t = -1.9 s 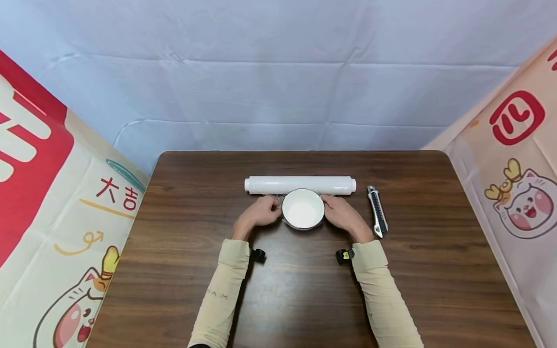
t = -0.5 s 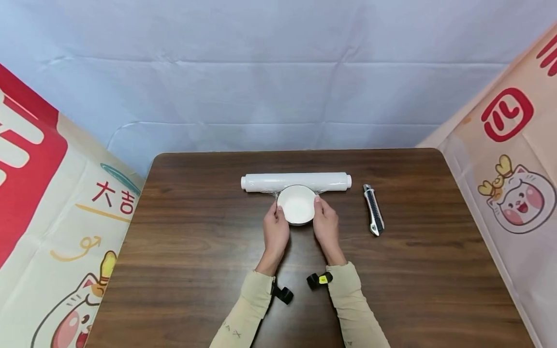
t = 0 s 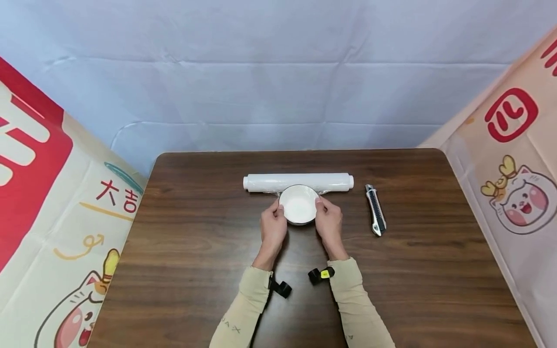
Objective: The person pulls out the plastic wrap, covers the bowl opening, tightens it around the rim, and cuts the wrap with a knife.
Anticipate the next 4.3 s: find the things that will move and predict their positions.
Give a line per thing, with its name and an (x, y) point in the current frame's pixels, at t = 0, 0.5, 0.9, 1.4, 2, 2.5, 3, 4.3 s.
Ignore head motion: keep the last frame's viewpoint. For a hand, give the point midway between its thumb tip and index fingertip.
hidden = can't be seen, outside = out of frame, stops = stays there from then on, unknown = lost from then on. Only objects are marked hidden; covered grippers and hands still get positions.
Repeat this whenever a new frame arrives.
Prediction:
utility knife: (376, 210) (376, 210) (376, 210) (376, 210) (376, 210) (376, 210) (374, 206) (341, 181)
left hand: (287, 201) (279, 203) (281, 201) (287, 199) (296, 203) (294, 205) (294, 204) (303, 209)
right hand: (324, 197) (329, 194) (331, 193) (328, 193) (328, 194) (373, 195) (379, 202) (349, 174)

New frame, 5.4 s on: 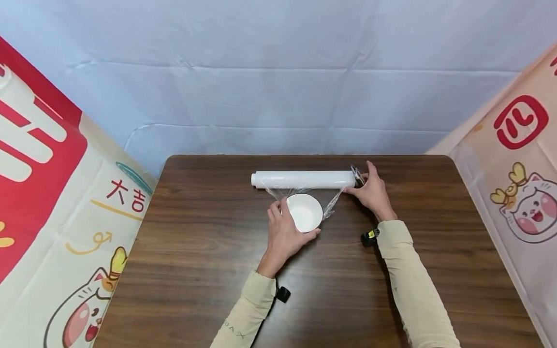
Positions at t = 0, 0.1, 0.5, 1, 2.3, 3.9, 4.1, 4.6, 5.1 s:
utility knife: (360, 178) (361, 177) (358, 175) (358, 173) (371, 182) (370, 187) (369, 180) (364, 177) (344, 174)
left hand: (308, 213) (309, 214) (309, 214) (308, 214) (276, 184) (270, 177) stops
right hand: (362, 174) (362, 172) (358, 172) (363, 171) (368, 174) (369, 177) (377, 174) (371, 170) (352, 174)

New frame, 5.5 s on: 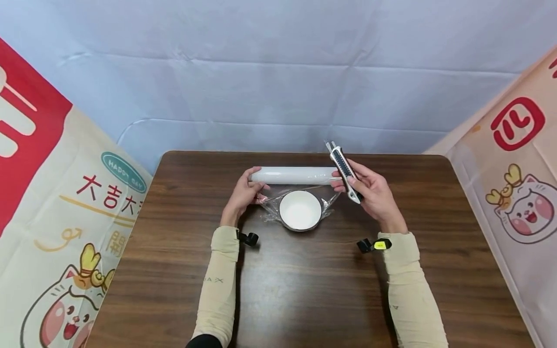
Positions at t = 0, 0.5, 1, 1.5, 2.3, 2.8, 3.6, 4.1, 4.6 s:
utility knife: (346, 173) (324, 170) (308, 173) (298, 175) (292, 178) (286, 178) (308, 175) (319, 174) (321, 172)
right hand: (351, 168) (329, 170) (311, 174) (302, 179) (295, 180) (289, 181) (312, 178) (327, 177) (327, 175)

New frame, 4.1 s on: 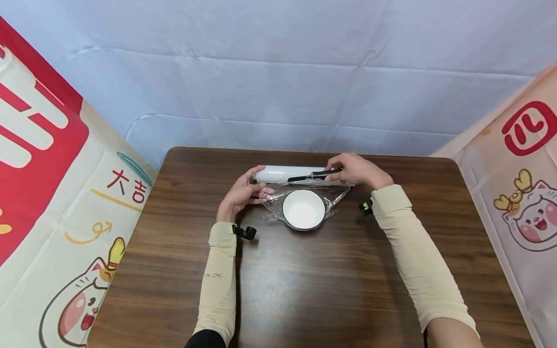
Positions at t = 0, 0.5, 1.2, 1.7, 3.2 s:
utility knife: (325, 174) (327, 172) (320, 173) (346, 171) (353, 174)
right hand: (332, 177) (332, 175) (326, 177) (353, 176) (362, 178)

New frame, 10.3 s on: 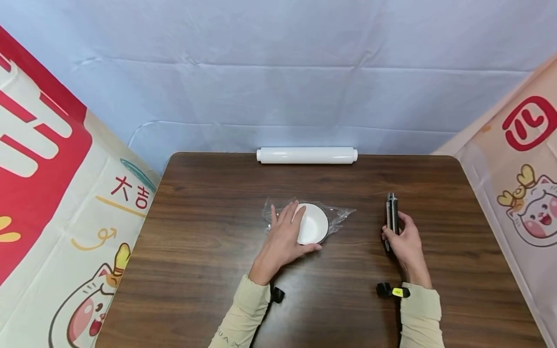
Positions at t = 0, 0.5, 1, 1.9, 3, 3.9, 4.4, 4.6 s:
left hand: (318, 226) (279, 199) (280, 206) (283, 200) (275, 187) (308, 205) (304, 211) (303, 210)
right hand: (396, 219) (393, 221) (397, 222) (341, 203) (343, 193) (315, 211) (319, 217) (320, 220)

